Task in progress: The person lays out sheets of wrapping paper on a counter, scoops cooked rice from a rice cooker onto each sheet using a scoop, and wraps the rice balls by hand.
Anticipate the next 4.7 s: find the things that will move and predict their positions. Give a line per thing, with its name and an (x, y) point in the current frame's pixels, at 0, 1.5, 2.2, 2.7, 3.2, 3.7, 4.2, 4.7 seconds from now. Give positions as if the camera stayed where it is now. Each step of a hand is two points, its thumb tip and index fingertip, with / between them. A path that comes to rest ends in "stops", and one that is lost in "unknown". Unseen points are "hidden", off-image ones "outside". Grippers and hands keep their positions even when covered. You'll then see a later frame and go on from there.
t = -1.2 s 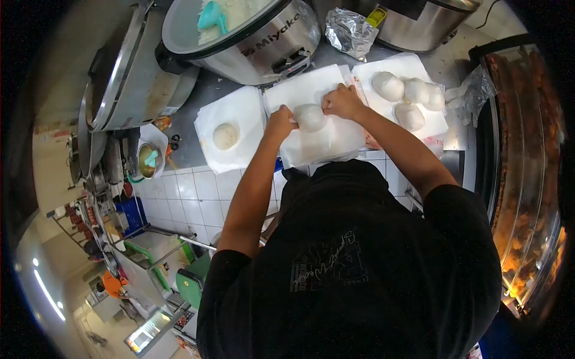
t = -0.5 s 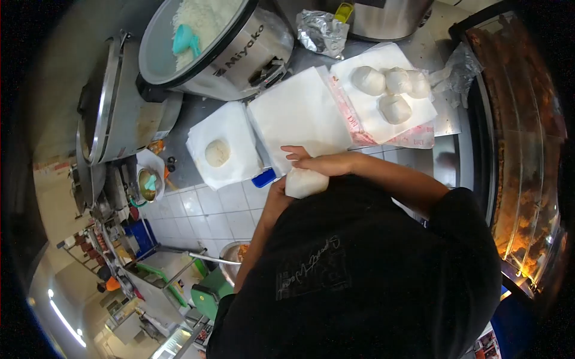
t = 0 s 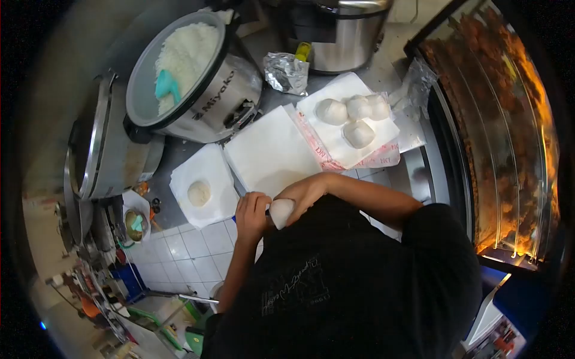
paper-wrapped rice ball: (281, 212) (381, 132) stops
left hand: (276, 208)/(267, 201) (199, 235)/(205, 231) (195, 234)/(198, 229) (197, 232)/(200, 227) (194, 231)/(198, 226) (194, 229)/(197, 224) (184, 231)/(178, 224) (192, 225)/(190, 222)
right hand: (291, 226)/(278, 214) (207, 233)/(207, 227) (195, 236)/(192, 229) (192, 231)/(193, 226) (192, 224)/(195, 223) (190, 225)/(195, 223) (187, 221)/(191, 220) (174, 183)/(173, 183)

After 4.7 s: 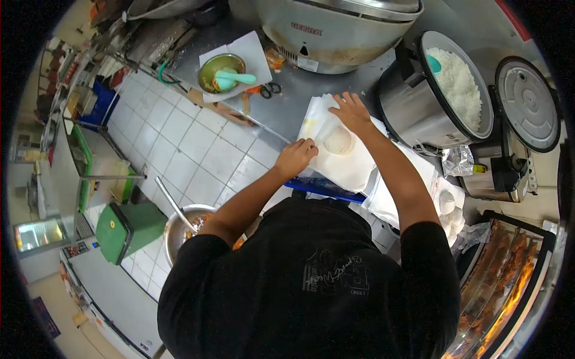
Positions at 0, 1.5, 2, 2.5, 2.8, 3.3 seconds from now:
rice ball: (338, 139) (341, 141) (340, 142) (335, 137) (339, 147) (374, 257)
white wrapping paper sheet: (343, 151) (339, 156) (340, 158) (336, 155) (340, 163) (390, 266)
left hand: (309, 156)/(313, 153) (326, 134)/(320, 130) (327, 139)/(329, 132) (319, 132)/(322, 123) (325, 142)/(332, 134) (360, 255)/(365, 248)
right hand: (340, 110)/(334, 107) (354, 142)/(363, 144) (353, 153)/(356, 152) (350, 138)/(352, 136) (350, 145)/(348, 143) (394, 250)/(399, 236)

